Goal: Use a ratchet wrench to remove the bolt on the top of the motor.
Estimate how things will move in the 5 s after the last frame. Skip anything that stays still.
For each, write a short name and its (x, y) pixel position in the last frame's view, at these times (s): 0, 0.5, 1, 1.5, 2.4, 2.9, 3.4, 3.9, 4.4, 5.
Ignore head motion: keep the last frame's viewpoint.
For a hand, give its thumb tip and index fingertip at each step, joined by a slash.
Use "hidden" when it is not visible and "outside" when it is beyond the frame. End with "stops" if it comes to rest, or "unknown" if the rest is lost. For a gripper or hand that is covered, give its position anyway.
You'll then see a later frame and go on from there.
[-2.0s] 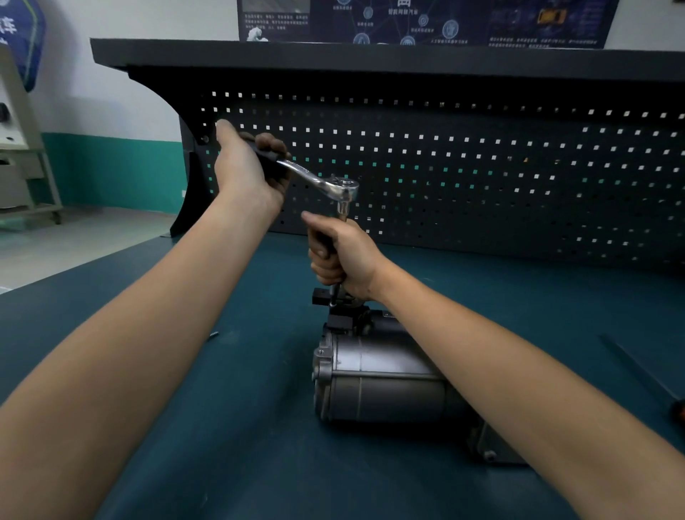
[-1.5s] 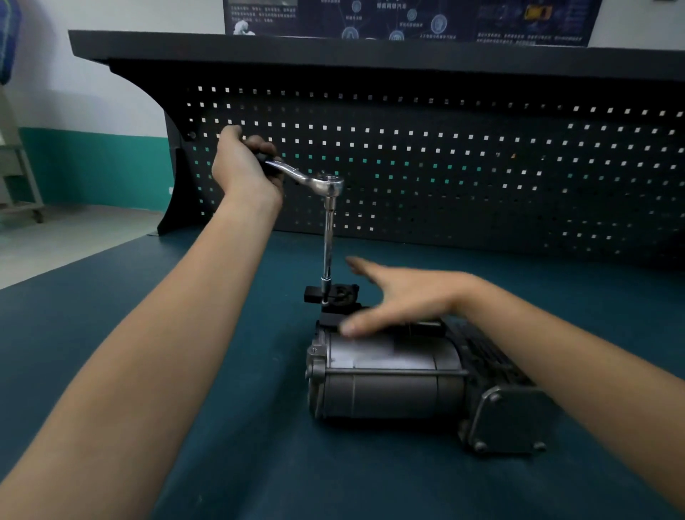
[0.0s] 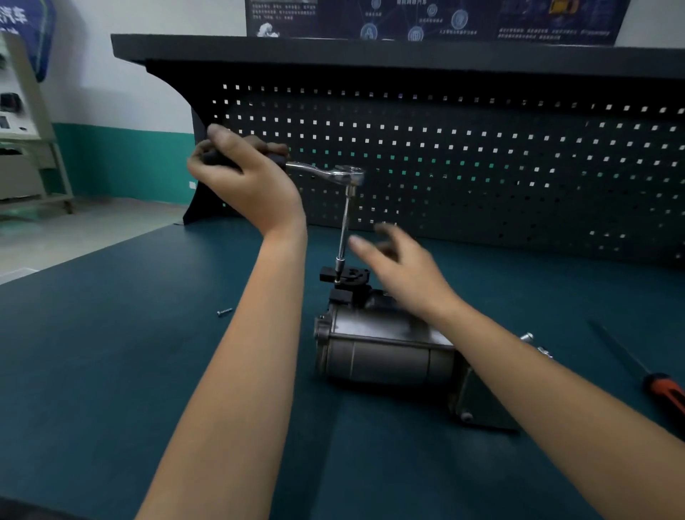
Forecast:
ratchet wrench with black handle and extension bar: (321, 173) (319, 169) (313, 169) (317, 172) (316, 169) (315, 172) (307, 172) (309, 171) (312, 167) (315, 166)
left hand: (214, 132)/(228, 141) (259, 142)/(258, 145) (257, 141)/(277, 142) (229, 141)/(236, 147) (228, 142)/(232, 138) (233, 155)/(233, 151) (235, 141)/(251, 138) (210, 152)/(222, 151) (237, 140)/(244, 135) (219, 145)/(232, 151)
right hand: (345, 237)/(368, 218) (322, 199)/(315, 224) (315, 201)/(334, 230) (319, 201)/(337, 234) (316, 209)/(335, 235) (326, 195)/(326, 222) (315, 197)/(329, 232) (315, 197)/(328, 229) (319, 197)/(329, 227) (322, 194)/(331, 231)

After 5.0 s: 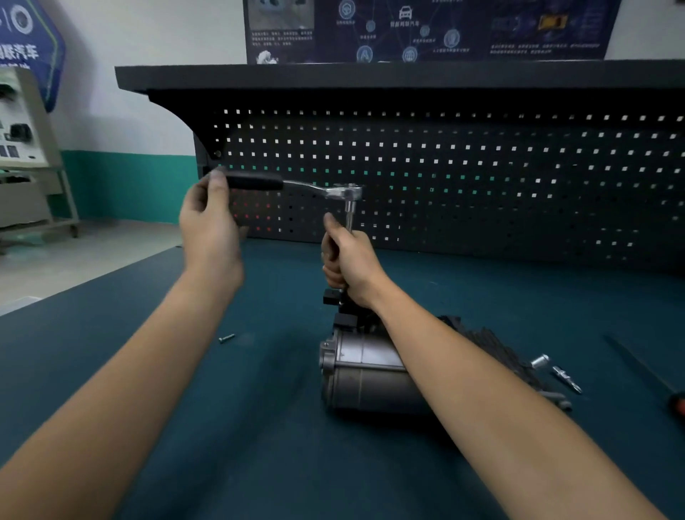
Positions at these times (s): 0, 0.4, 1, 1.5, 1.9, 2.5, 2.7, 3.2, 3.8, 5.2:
ratchet wrench with black handle and extension bar: (315, 189) (311, 188) (317, 186) (317, 191) (331, 194) (310, 189) (338, 199) (302, 191) (326, 199) (333, 186)
left hand: (218, 172)/(231, 177) (210, 170)/(227, 168) (214, 159)/(228, 163) (206, 168)/(217, 174) (283, 188)/(274, 185) (209, 175)/(222, 172) (287, 213)/(291, 198) (240, 178)/(258, 171) (285, 227)/(300, 228) (263, 166)/(245, 168)
right hand: (323, 216)/(334, 253) (322, 218)/(330, 254) (322, 220)/(332, 256) (323, 222)/(330, 256) (321, 225)/(329, 257) (322, 225)/(305, 256) (324, 228)/(306, 250) (306, 230)/(304, 266) (310, 235)/(321, 265) (336, 207)/(328, 239)

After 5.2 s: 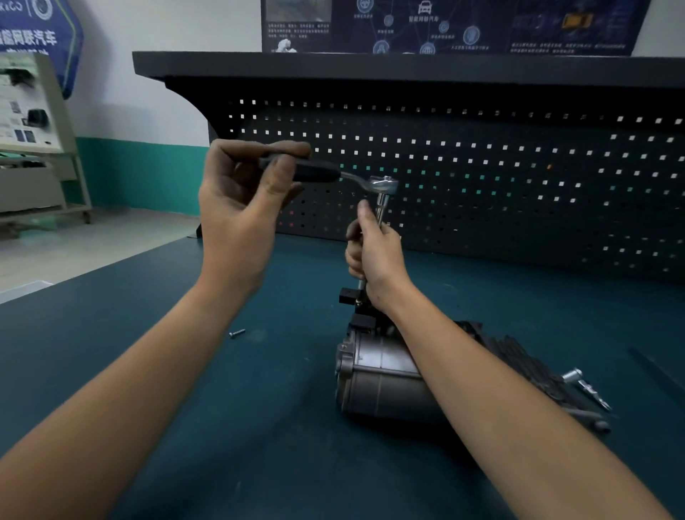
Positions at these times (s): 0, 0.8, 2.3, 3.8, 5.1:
ratchet wrench with black handle and extension bar: (359, 180) (368, 199) (333, 181) (364, 193) (360, 173)
left hand: (289, 154)/(270, 156) (387, 256)/(352, 228) (283, 150)/(293, 147) (369, 255)/(373, 255) (266, 109)/(287, 116)
right hand: (357, 202)/(347, 235) (344, 225)/(340, 247) (328, 219)/(336, 260) (333, 235)/(334, 253) (346, 219)/(350, 265)

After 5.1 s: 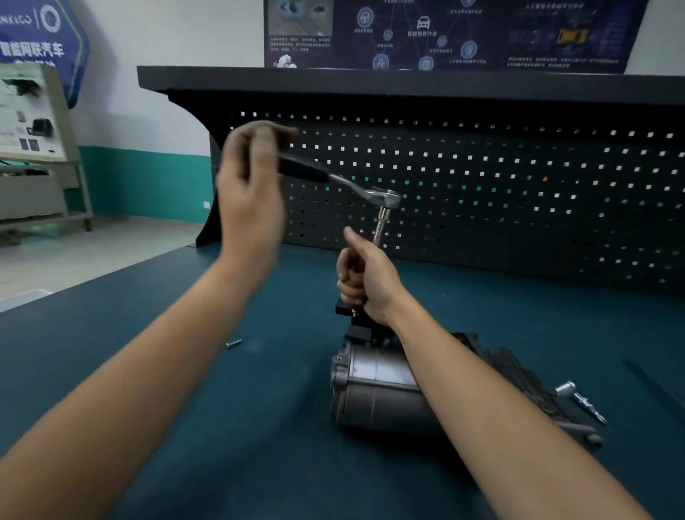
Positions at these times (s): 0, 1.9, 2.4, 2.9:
ratchet wrench with black handle and extension bar: (355, 188) hidden (338, 188) (383, 225)
left hand: (264, 127)/(283, 134) (360, 200)/(382, 210) (243, 158)/(269, 156) (400, 225)/(415, 195)
right hand: (342, 231)/(346, 276) (334, 227)/(338, 252) (340, 221)/(353, 259) (333, 244)/(333, 261)

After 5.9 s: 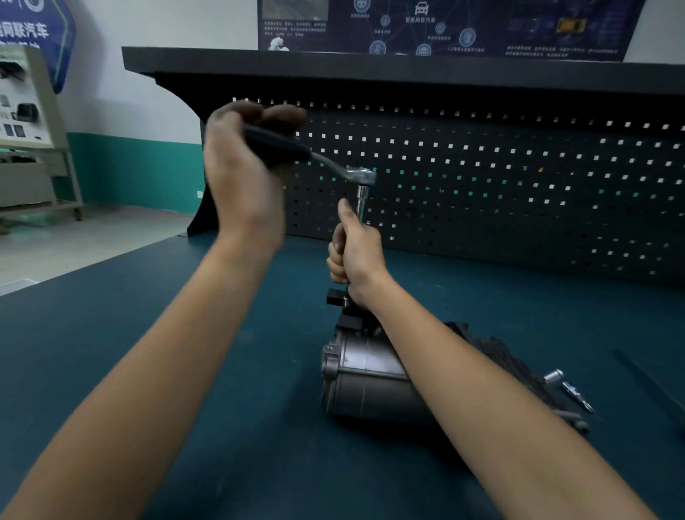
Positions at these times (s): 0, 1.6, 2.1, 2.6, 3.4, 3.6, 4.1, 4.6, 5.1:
ratchet wrench with black handle and extension bar: (336, 167) (337, 168) (334, 171) (349, 174) (351, 174) (365, 217) (335, 171) (363, 182) (348, 170)
right hand: (339, 202)/(342, 245) (341, 189)/(347, 229) (337, 188)/(345, 230) (339, 190)/(345, 234) (336, 194)/(347, 234) (338, 217)/(342, 233) (325, 203)/(344, 241) (346, 203)/(349, 237) (352, 193)/(354, 241)

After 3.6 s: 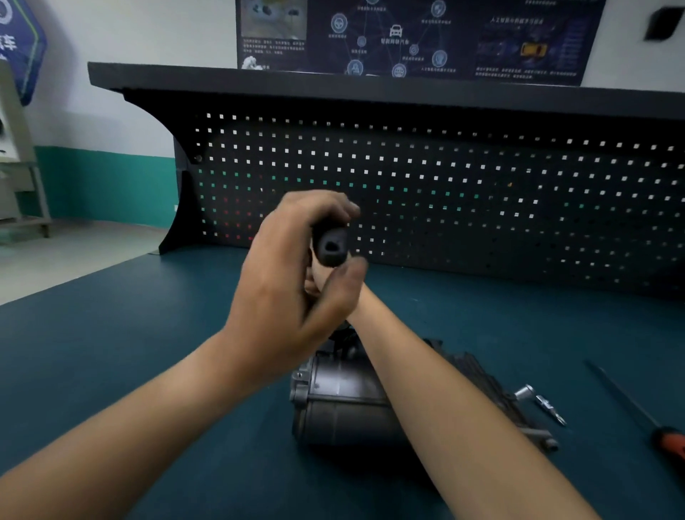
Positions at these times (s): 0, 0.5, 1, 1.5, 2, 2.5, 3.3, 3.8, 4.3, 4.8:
ratchet wrench with black handle and extension bar: (332, 238) (305, 190) (329, 203) (316, 190) (311, 189) (312, 193) (320, 191) (334, 184) (320, 184) (367, 207)
left hand: (345, 245)/(358, 220) (254, 163)/(277, 165) (289, 198)/(280, 198) (222, 148)/(242, 152) (226, 158)/(255, 157) (328, 191)/(295, 175) (314, 180)/(274, 159) (266, 124)/(258, 122) (237, 150)/(262, 140) (339, 232)/(349, 192)
right hand: (309, 236)/(312, 253) (294, 223)/(314, 261) (317, 222)/(319, 257) (322, 212)/(325, 260) (311, 216)/(321, 261) (296, 227)/(304, 260) (307, 227)/(313, 257) (322, 227)/(325, 259) (318, 227)/(325, 258) (321, 230)/(318, 253)

